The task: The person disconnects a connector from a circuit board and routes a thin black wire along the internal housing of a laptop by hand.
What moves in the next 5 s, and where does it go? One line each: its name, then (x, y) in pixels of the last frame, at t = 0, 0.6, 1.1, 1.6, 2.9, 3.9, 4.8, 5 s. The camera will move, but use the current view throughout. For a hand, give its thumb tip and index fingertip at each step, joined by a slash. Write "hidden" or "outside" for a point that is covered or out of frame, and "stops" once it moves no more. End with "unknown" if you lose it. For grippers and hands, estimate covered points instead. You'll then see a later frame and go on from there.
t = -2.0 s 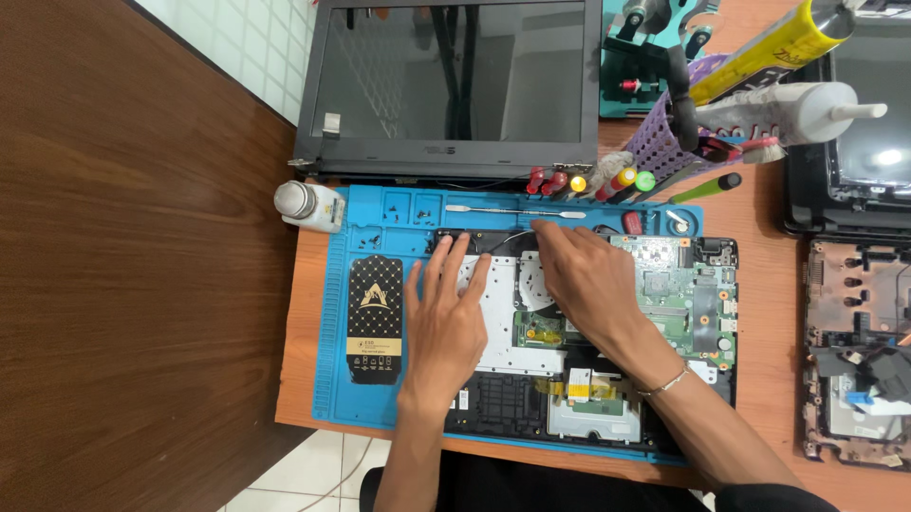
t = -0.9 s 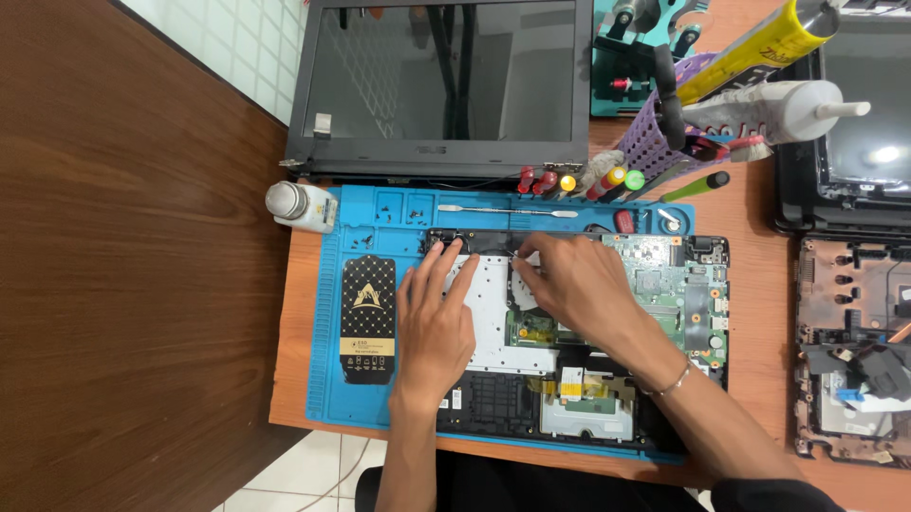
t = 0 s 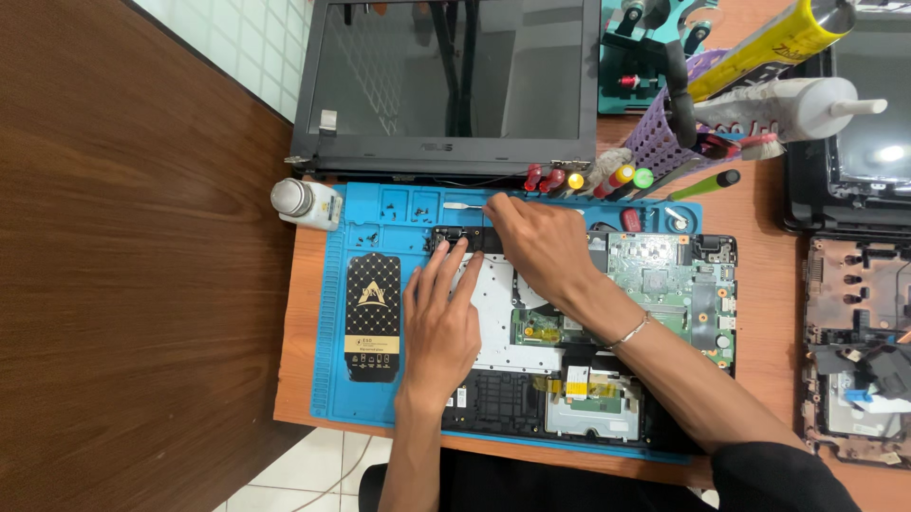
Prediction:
thin black wire: (483, 233) (481, 231) (492, 227) (500, 240) (506, 246) (494, 275) (501, 272) (510, 256)
left hand: (463, 301)/(479, 256) (465, 301)/(477, 255) (467, 284)/(476, 248) (456, 269)/(475, 244) (456, 286)/(480, 253) (460, 290)/(477, 255) (468, 293)/(484, 257) (472, 294)/(487, 256)
right hand: (485, 214)/(502, 216) (488, 211)/(500, 210) (507, 227)/(522, 229) (520, 252)/(533, 252) (526, 255)/(534, 252) (517, 304)/(517, 298) (529, 299)/(532, 297) (544, 264)/(550, 266)

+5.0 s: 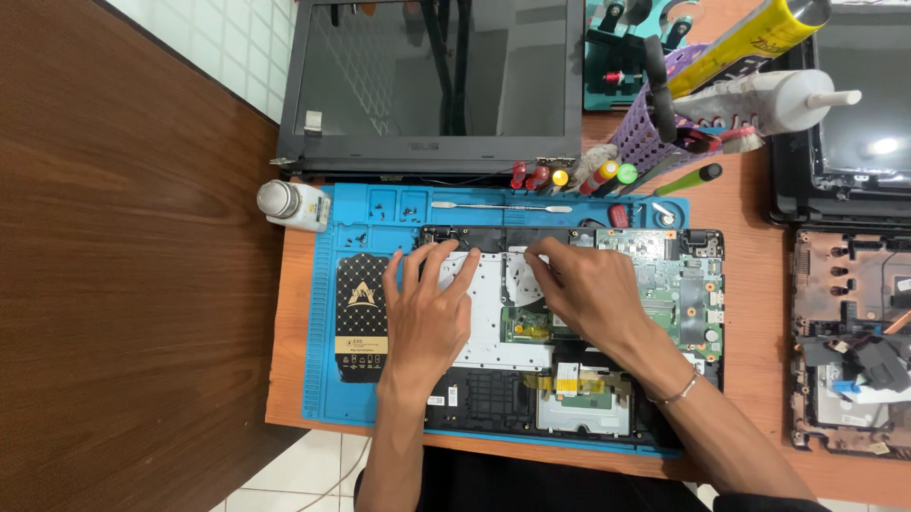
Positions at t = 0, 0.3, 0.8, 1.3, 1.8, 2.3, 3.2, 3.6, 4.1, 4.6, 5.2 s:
thin black wire: (498, 253) (501, 244) (500, 244) (499, 243) (496, 240) (491, 234) (494, 255) (494, 262) (490, 270) (499, 261) (507, 247)
left hand: (461, 292)/(475, 254) (459, 296)/(475, 255) (455, 283)/(462, 245) (445, 256)/(465, 240) (440, 253)/(463, 244) (442, 255)/(462, 245) (418, 248)/(436, 236) (434, 251)/(451, 235) (443, 248)/(464, 239) (447, 257)/(466, 244) (474, 258)/(470, 244)
right hand: (532, 261)/(538, 262) (532, 248)/(541, 248) (534, 250)/(539, 247) (532, 250)/(538, 247) (519, 260)/(528, 254) (516, 242)/(518, 234) (529, 275)/(528, 270) (528, 295)/(527, 289) (522, 308)/(521, 302) (534, 289)/(531, 282) (547, 260)/(547, 249)

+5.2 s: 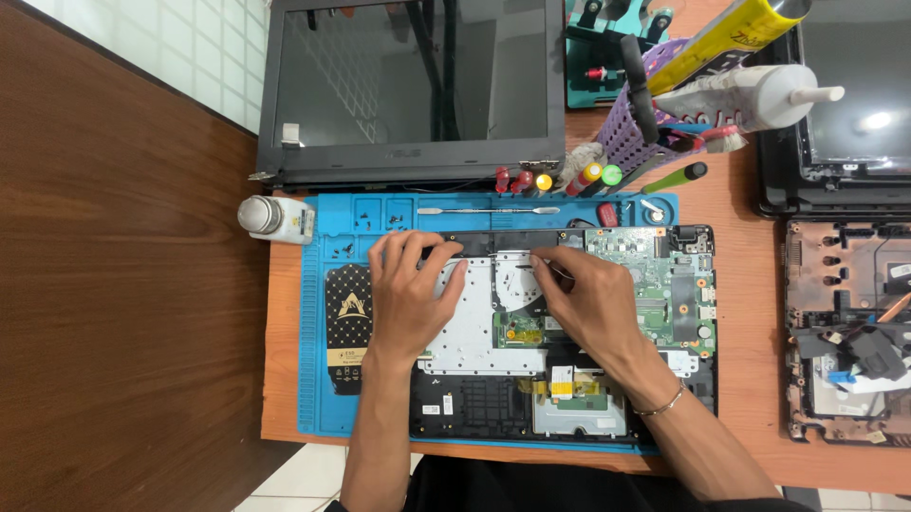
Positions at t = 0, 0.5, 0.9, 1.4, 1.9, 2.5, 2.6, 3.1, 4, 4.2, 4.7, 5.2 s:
left hand: (463, 265)/(458, 252) (469, 261)/(467, 255) (475, 267)/(479, 257) (476, 264)/(484, 247) (475, 265)/(485, 252) (476, 264)/(485, 247) (472, 266)/(484, 247) (468, 288)/(492, 266) (441, 276)/(452, 245) (440, 275)/(452, 253) (449, 273)/(453, 253) (493, 254)/(457, 255)
right hand: (536, 264)/(536, 254) (536, 263)/(535, 252) (534, 266)/(534, 257) (519, 295)/(519, 288) (511, 304)/(513, 297) (507, 313)/(505, 299) (507, 315)/(503, 300) (509, 317)/(503, 299) (505, 316)/(502, 302) (503, 317)/(502, 300) (501, 311)/(504, 293) (498, 315)/(509, 280)

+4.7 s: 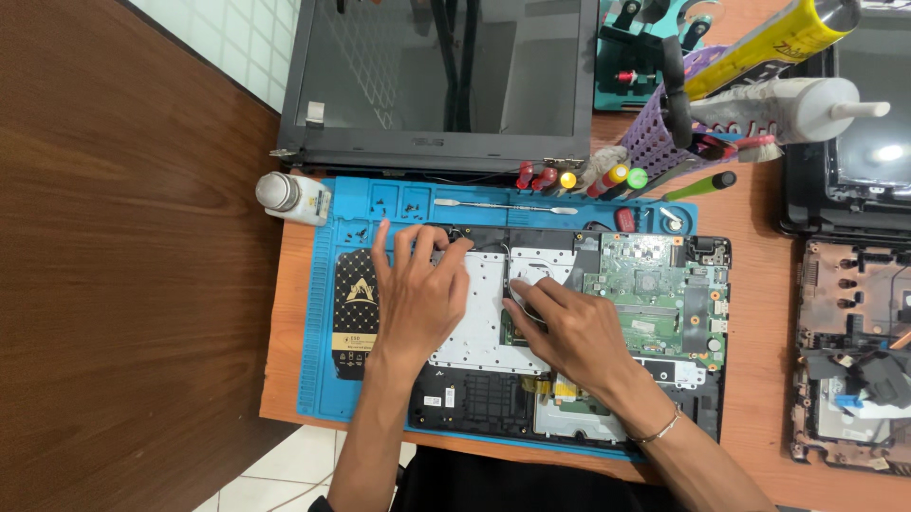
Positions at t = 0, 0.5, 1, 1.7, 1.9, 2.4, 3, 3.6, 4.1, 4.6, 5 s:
left hand: (460, 263)/(467, 243) (507, 247)/(470, 246) (510, 245)/(472, 241) (499, 261)/(472, 248) (501, 265)/(471, 245) (500, 268)/(474, 247) (503, 265)/(473, 248) (505, 276)/(471, 246) (503, 268)/(471, 245) (501, 280)/(469, 245) (501, 282)/(471, 245)
right hand: (510, 306)/(515, 287) (507, 309)/(521, 275) (504, 317)/(508, 279) (506, 313)/(508, 293) (512, 306)/(515, 295) (494, 322)/(527, 311) (505, 317)/(528, 307) (512, 314)/(529, 314) (515, 319)/(520, 312) (513, 321)/(513, 308) (519, 322)/(516, 305)

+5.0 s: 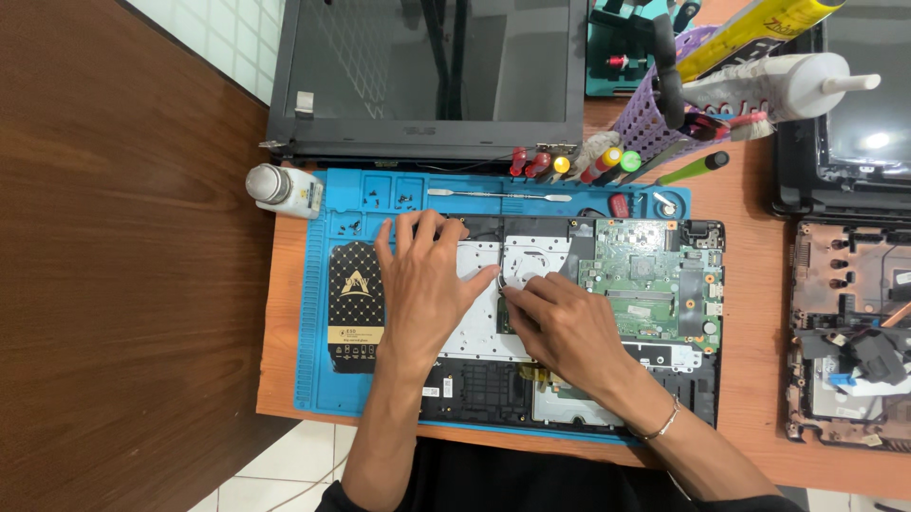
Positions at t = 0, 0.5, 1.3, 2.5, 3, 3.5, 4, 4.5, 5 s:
left hand: (495, 273)/(465, 237) (495, 276)/(467, 236) (497, 272)/(463, 235) (496, 268)/(463, 235) (493, 267)/(462, 236) (472, 257)/(463, 231) (458, 266)/(474, 240) (434, 259)/(449, 218) (442, 262)/(463, 234)
right hand: (515, 313)/(511, 296) (517, 312)/(509, 289) (520, 311)/(516, 291) (512, 333)/(508, 299) (514, 336)/(507, 296) (509, 343)/(500, 298) (511, 338)/(501, 298) stops

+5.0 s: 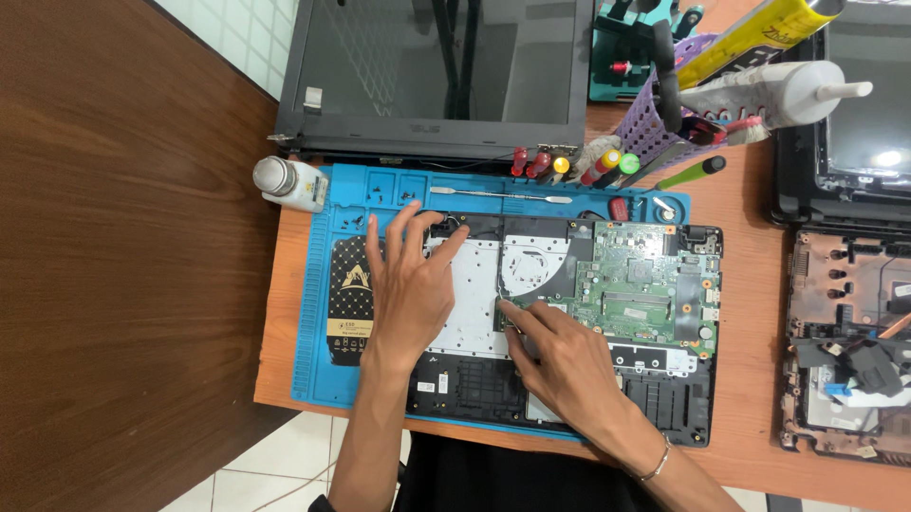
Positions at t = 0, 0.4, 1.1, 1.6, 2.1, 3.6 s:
left hand: (441, 259)/(463, 232) (441, 255)/(458, 234) (442, 264)/(462, 231) (473, 292)/(499, 286) (479, 296)/(496, 298) (483, 317)/(499, 301)
right hand: (512, 336)/(502, 304) (511, 336)/(502, 307) (529, 336)/(519, 312) (522, 339)/(513, 314) (528, 331)/(524, 315) (562, 329)/(557, 302)

